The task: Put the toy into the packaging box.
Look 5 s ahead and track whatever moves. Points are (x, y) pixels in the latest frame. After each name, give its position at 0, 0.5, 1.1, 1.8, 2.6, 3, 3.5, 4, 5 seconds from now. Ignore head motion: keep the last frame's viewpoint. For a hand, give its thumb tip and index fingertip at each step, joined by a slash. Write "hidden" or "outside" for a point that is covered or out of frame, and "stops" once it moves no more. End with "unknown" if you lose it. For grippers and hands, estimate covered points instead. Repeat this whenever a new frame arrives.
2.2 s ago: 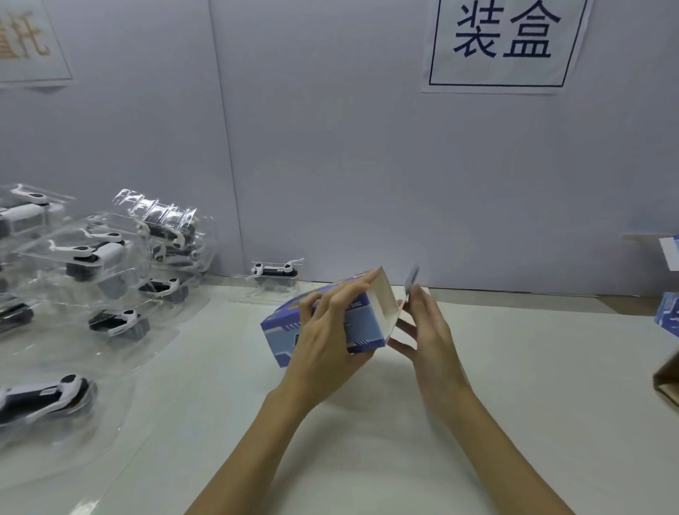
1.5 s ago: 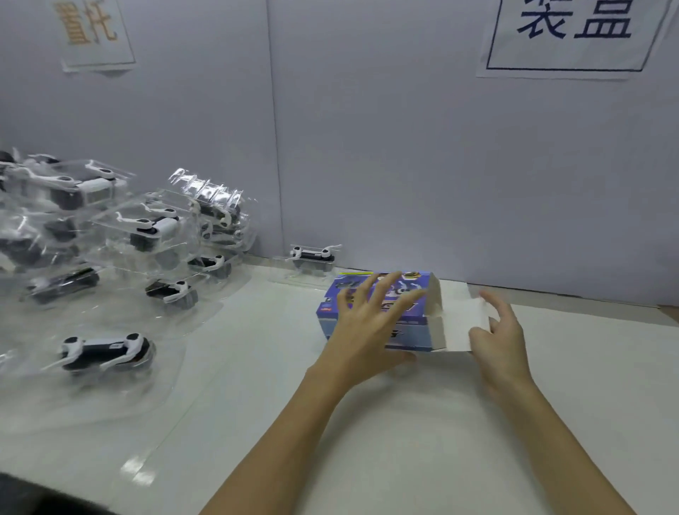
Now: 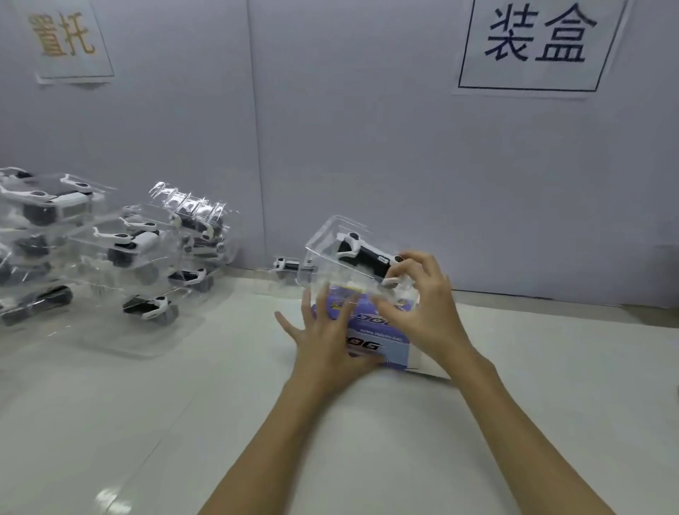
blue DOG packaging box: (366, 327) (366, 320) (401, 317) (335, 308) (338, 326) (336, 330) (342, 337) (340, 339) (354, 349)
toy robot dog in clear tray: (366, 258) (460, 300) (478, 308) (437, 317) (420, 344) (412, 371) (421, 392) (430, 416) (444, 418)
left hand: (389, 359)/(357, 294) (348, 325)/(328, 289) (361, 334)/(345, 280) (277, 288)/(270, 296) (285, 298)/(288, 295) (286, 297)/(291, 292) (287, 296)/(297, 293) (286, 296)/(298, 294) (299, 300)/(311, 298)
right hand: (372, 302)/(386, 283) (450, 327)/(464, 316) (468, 319)/(486, 311) (429, 329)/(442, 315) (447, 333)/(455, 305) (436, 351)/(422, 340) (414, 351)/(398, 333) (408, 363)/(385, 358) (426, 370)/(421, 378)

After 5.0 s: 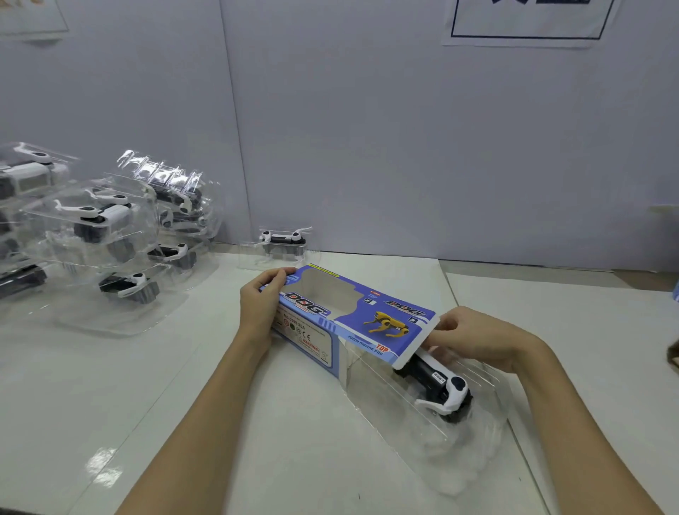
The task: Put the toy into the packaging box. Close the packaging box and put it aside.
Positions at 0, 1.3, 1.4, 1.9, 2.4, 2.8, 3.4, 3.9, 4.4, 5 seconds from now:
blue DOG packaging box: (342, 321) (367, 301) (367, 302) (356, 296) (369, 292) (358, 277) (387, 297) (388, 298) (380, 291) (385, 297)
toy robot dog in clear tray: (433, 385) (432, 363) (429, 363) (399, 345) (360, 278) (357, 286) (382, 261) (386, 258) hidden hidden
left hand: (284, 272)/(296, 270) (365, 343)/(368, 281) (374, 356)/(379, 291) (358, 353)/(365, 281) (357, 317)/(358, 287) (327, 263)/(312, 258) (378, 279)/(360, 227) (379, 255)/(375, 252) (359, 249)/(340, 221) (355, 253)/(358, 241)
right hand: (415, 339)/(410, 347) (415, 319)/(410, 300) (414, 317)/(412, 298) (421, 295)/(400, 296) (439, 291)/(408, 301) (398, 305)/(387, 269) (427, 253)/(419, 229) (433, 250)/(428, 225) (434, 248)/(439, 217) (419, 251)/(411, 239)

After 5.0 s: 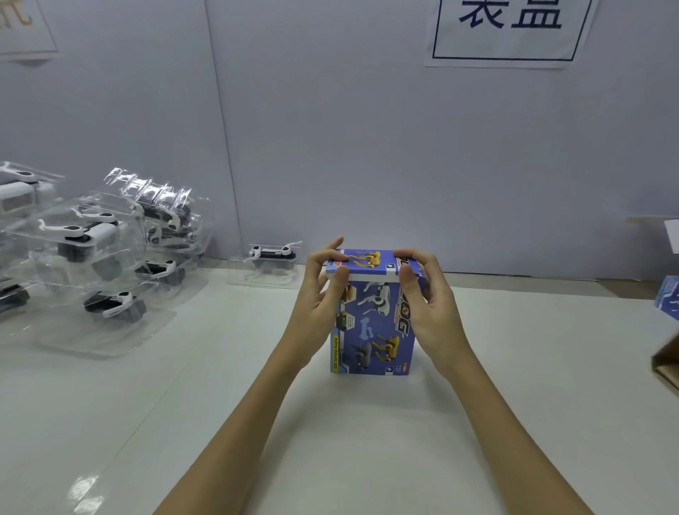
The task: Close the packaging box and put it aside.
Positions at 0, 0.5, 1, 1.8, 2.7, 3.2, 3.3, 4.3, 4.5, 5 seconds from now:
blue DOG packaging box: (372, 313) (326, 295) (328, 302) (327, 304) (320, 294) (320, 296) (318, 296) (307, 311) (303, 315) (300, 314)
left hand: (342, 270)/(345, 257) (386, 321)/(345, 249) (388, 338)/(355, 258) (391, 332)/(374, 268) (382, 317)/(357, 260) (384, 317)/(358, 260) (382, 319)/(358, 262) (382, 327)/(369, 296) (377, 327)/(363, 298) (370, 321)/(362, 291)
right hand: (405, 267)/(397, 255) (377, 287)/(389, 292) (386, 285)/(384, 250) (381, 292)/(383, 251) (376, 293)/(372, 257) (374, 293)/(372, 259) (377, 295)/(372, 262) (371, 306)/(362, 275) (366, 307)/(355, 275) (351, 313)/(349, 274)

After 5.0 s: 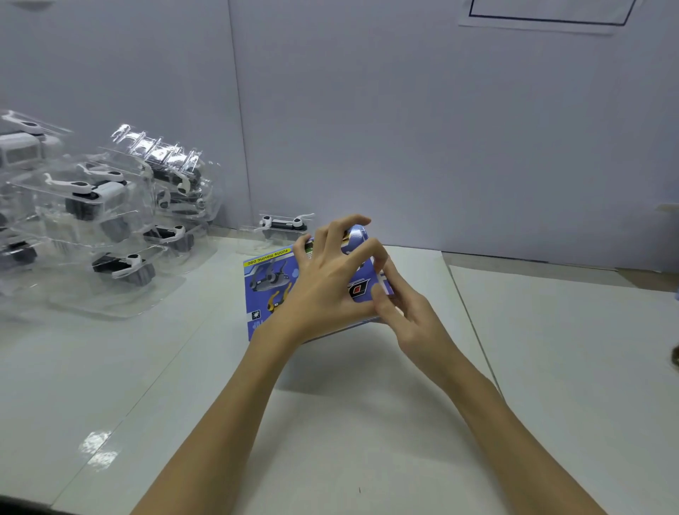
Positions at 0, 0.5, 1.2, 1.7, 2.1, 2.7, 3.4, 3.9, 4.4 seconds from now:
blue DOG packaging box: (316, 285) (320, 288) (384, 280) (369, 248) (379, 252) (385, 264) (379, 282) (394, 278) (354, 285)
toy robot dog in clear tray: hidden hidden hidden (372, 254) (381, 249) (388, 260) (384, 278) (397, 273) (360, 283)
left hand: (389, 295)/(382, 264) (394, 298)/(382, 240) (376, 297)/(338, 246) (328, 232)/(316, 229) (334, 240)/(345, 236) (354, 264)/(339, 238) (360, 262)/(342, 256) (344, 251)/(353, 249) (299, 236)/(322, 243)
right hand: (371, 286)/(369, 245) (379, 284)/(376, 254) (427, 262)/(426, 251) (447, 244)/(426, 236) (436, 258)/(431, 241) (431, 263)/(421, 260) (422, 266)/(418, 266) (451, 256)/(440, 249) (396, 297)/(391, 287)

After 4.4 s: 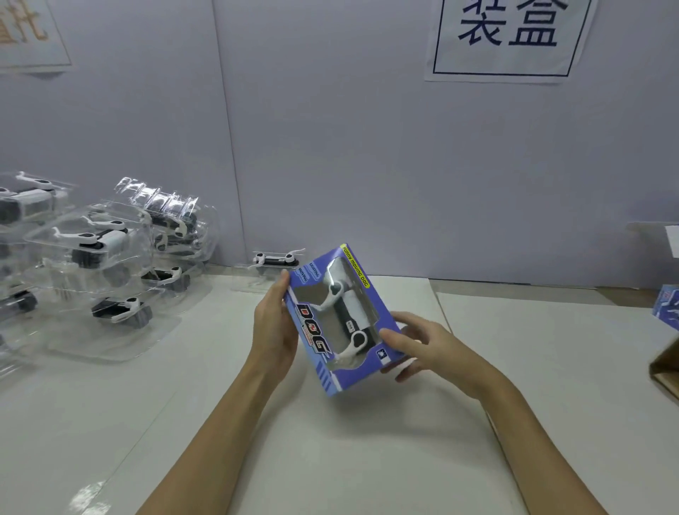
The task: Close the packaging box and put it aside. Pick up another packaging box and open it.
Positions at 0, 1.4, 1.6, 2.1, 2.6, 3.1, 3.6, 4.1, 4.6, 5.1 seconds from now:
blue DOG packaging box: hidden outside (588, 251) (379, 245) (324, 293) (341, 305) (374, 296) (393, 311) (397, 338) (398, 336)
left hand: (289, 275)/(311, 279) (354, 337)/(351, 338) (355, 336)/(352, 335) (352, 336)/(351, 333) (360, 337)/(352, 342) (339, 344)/(335, 281) (380, 325)/(351, 277) (381, 304)/(339, 238) (376, 291)/(378, 281) (386, 302)/(363, 262)
right hand: (379, 328)/(377, 319) (634, 269)/(676, 246) (599, 271)/(641, 255) (541, 269)/(553, 256) (424, 283)/(418, 284) (372, 287)/(368, 299) (422, 266)/(435, 260) (405, 279)/(437, 228) (431, 271)/(423, 271) (426, 282)/(428, 263)

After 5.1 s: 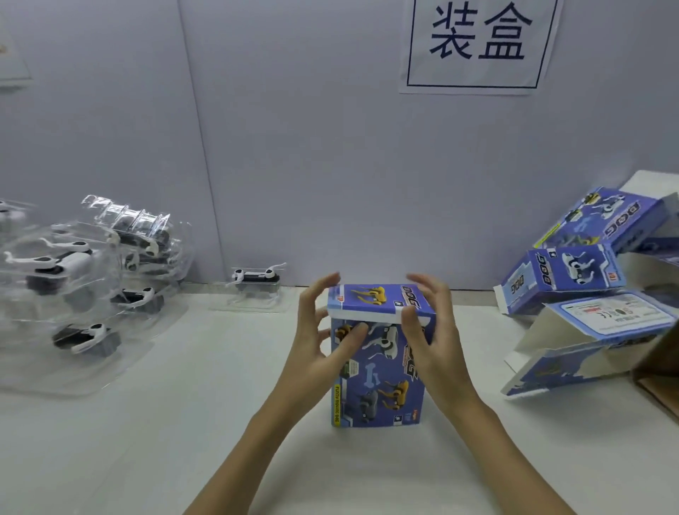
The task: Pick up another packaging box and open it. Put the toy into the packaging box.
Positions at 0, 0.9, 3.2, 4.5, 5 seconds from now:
blue DOG packaging box: (379, 358) (354, 365) (294, 346) (257, 316) (269, 314)
toy robot dog in clear tray: hidden hidden (243, 271) (345, 335) (375, 317)
left hand: (366, 321)/(341, 280) (333, 307)/(320, 266) (330, 367)/(331, 324) (297, 318)/(302, 317) (301, 311)/(306, 332)
right hand: (406, 300)/(409, 277) (382, 309)/(402, 295) (281, 270)/(291, 266) (362, 329)/(371, 344) (375, 331)/(391, 301)

